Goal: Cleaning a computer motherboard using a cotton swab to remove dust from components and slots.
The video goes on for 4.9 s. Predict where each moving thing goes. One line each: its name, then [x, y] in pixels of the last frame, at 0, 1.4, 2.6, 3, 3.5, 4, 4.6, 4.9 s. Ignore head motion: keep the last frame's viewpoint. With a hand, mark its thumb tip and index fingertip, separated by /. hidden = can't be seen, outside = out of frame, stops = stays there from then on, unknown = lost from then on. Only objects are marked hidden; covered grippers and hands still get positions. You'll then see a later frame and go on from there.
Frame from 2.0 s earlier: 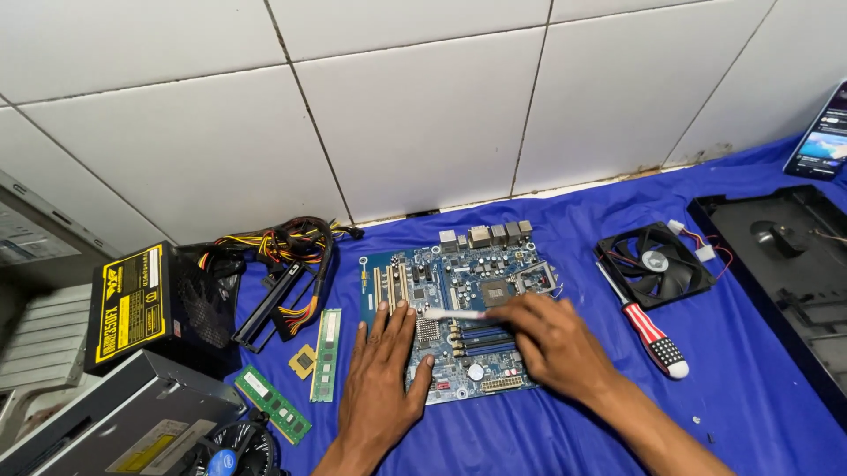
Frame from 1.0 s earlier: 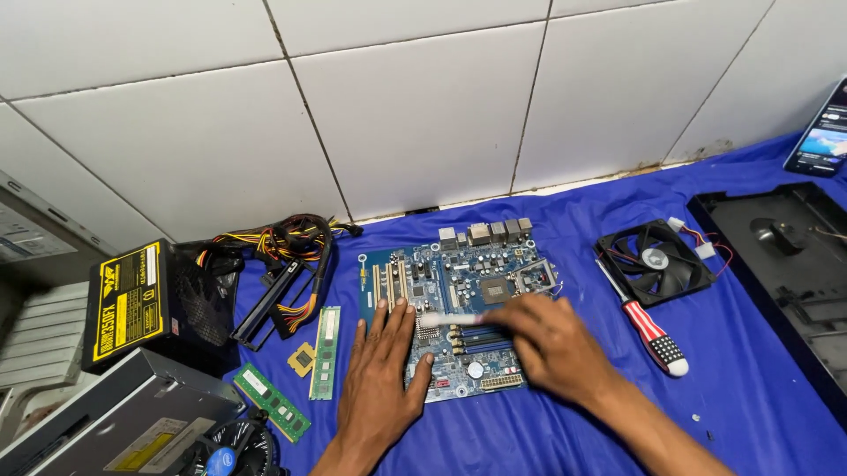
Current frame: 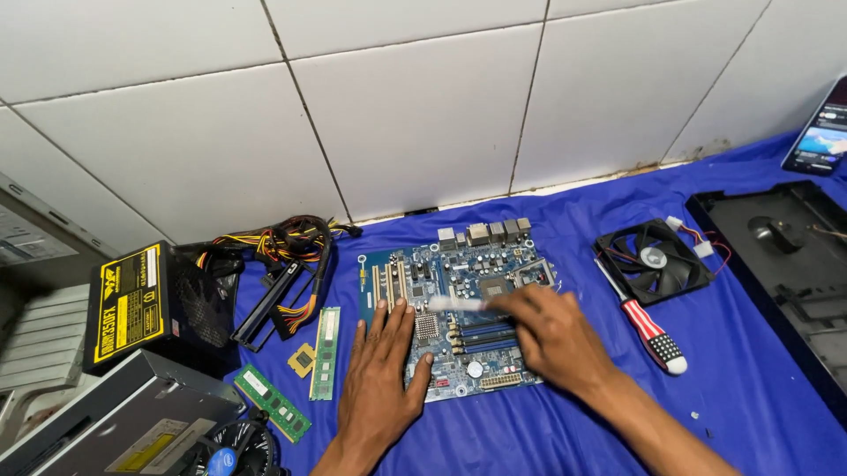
white and pink toothbrush: [479, 304] [480, 298] [507, 325] [502, 327] [507, 323] [574, 322] [589, 309] [592, 300]
right hand: [525, 320]/[489, 306] [526, 321]/[493, 294] [547, 334]/[520, 322] [547, 332]/[517, 324] [552, 327]/[523, 319] [614, 302]/[607, 310] [595, 298]/[620, 303] [602, 273]/[628, 298]

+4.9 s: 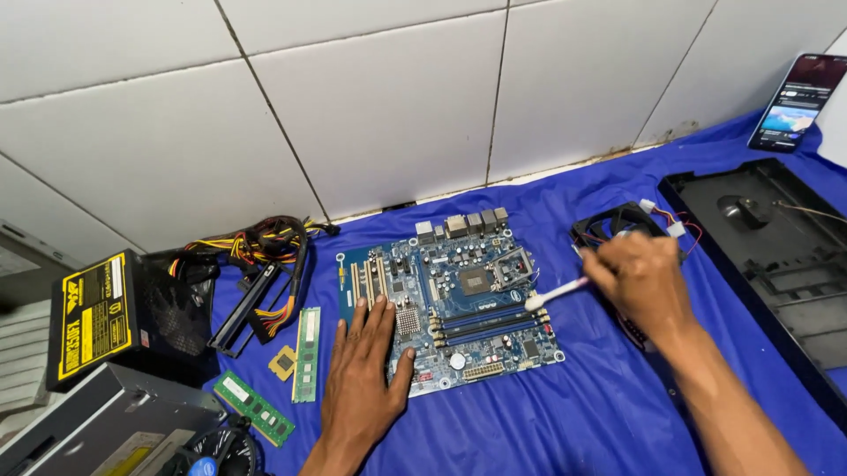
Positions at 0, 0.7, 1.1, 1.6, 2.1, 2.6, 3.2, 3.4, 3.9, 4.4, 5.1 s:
white and pink toothbrush: [569, 287] [555, 303] [556, 303] [528, 295] [498, 304] [505, 315] [498, 317] [494, 306] [482, 304] [503, 291] [525, 289]
right hand: [578, 259]/[604, 283] [565, 271]/[587, 289] [570, 269]/[589, 288] [543, 292]/[560, 287] [514, 305]/[520, 300] [511, 333]/[534, 337] [516, 361]/[510, 321] [512, 349]/[506, 309] [495, 334]/[496, 325] [535, 315]/[517, 295] [556, 288]/[541, 282]

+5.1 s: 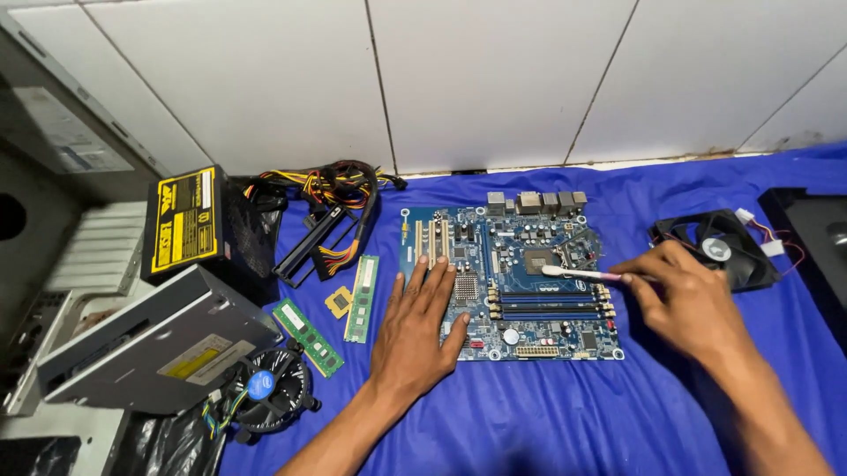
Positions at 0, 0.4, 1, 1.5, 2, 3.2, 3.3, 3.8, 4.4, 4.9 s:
white and pink toothbrush: [593, 275] [581, 323] [578, 335] [596, 329] [555, 307] [462, 335] [467, 326] [451, 329] [630, 229] [594, 262]
left hand: [466, 315]/[453, 268] [466, 315]/[454, 266] [465, 315]/[453, 267] [468, 314]/[455, 264] [469, 315]/[456, 266] [405, 325]/[409, 290] [402, 325]/[408, 290] [397, 334]/[409, 288] [401, 321]/[395, 279] [430, 358]/[383, 268]
right hand: [629, 280]/[613, 270] [592, 311]/[615, 312] [588, 325]/[605, 320] [605, 319]/[623, 313] [572, 305]/[591, 298] [489, 338]/[492, 319] [501, 325]/[506, 316] [500, 345]/[479, 316] [614, 271]/[662, 252] [595, 291]/[613, 296]

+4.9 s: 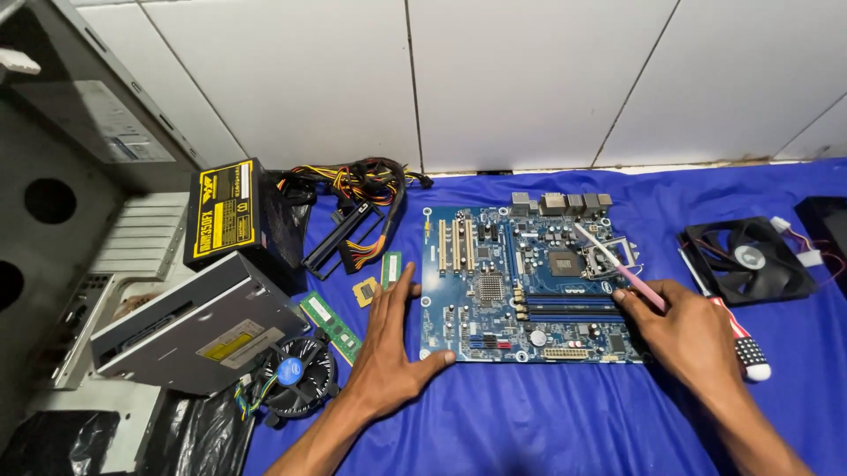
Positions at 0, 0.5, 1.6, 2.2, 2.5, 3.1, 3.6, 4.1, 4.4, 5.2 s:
white and pink toothbrush: [619, 267] [622, 255] [546, 287] [554, 281] [546, 284] [543, 292] [571, 267] [561, 275] [563, 271] [536, 294]
left hand: [454, 355]/[409, 265] [464, 375]/[417, 267] [465, 366]/[442, 282] stops
right hand: [621, 295]/[638, 302] [635, 284]/[642, 281] [577, 300]/[575, 287] [583, 293]/[588, 286] [575, 295]/[584, 291] [573, 301]/[582, 299] [600, 276]/[609, 272] [588, 286]/[595, 281] [591, 283]/[601, 278] [563, 304]/[562, 296]

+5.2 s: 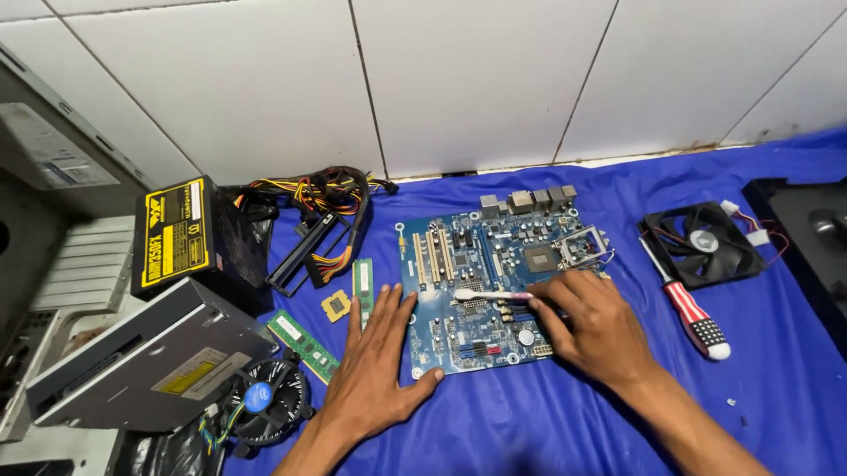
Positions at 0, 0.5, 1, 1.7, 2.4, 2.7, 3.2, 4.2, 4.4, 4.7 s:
white and pink toothbrush: [506, 295] [538, 267] [517, 291] [530, 275] [516, 298] [515, 295] [533, 273] [519, 293] [528, 280] [534, 274]
right hand: [532, 303]/[531, 295] [564, 276]/[566, 270] [544, 298]/[544, 289] [558, 286]/[560, 278] [543, 304]/[543, 296] [541, 303]/[540, 294] [562, 284]/[565, 274] [547, 300]/[546, 291] [553, 289]/[553, 280] [560, 286]/[560, 274]

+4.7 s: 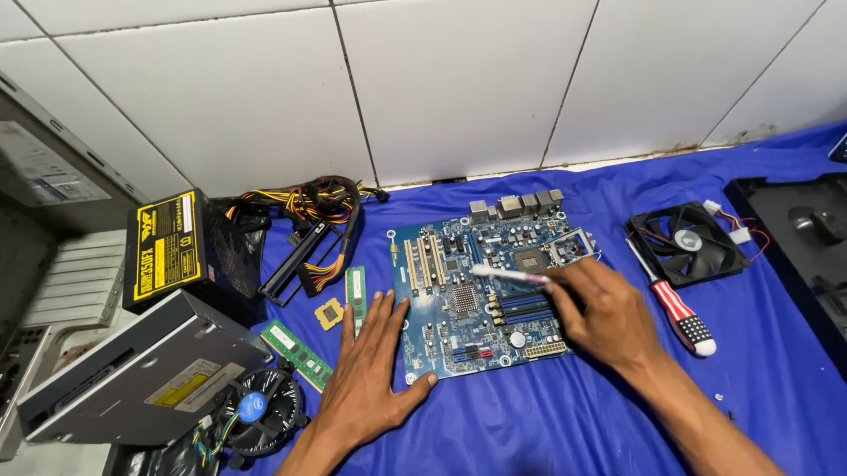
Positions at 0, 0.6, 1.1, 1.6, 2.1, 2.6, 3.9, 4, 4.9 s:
white and pink toothbrush: [523, 276] [524, 275] [518, 287] [515, 295] [531, 276] [549, 293] [524, 330] [520, 347] [540, 330]
right hand: [549, 287]/[548, 276] [550, 284]/[547, 272] [546, 294]/[545, 288] [541, 302]/[541, 294] [558, 284]/[558, 276] [585, 293]/[580, 285] [551, 382]/[534, 343] [535, 396]/[531, 372] [547, 369]/[553, 351]

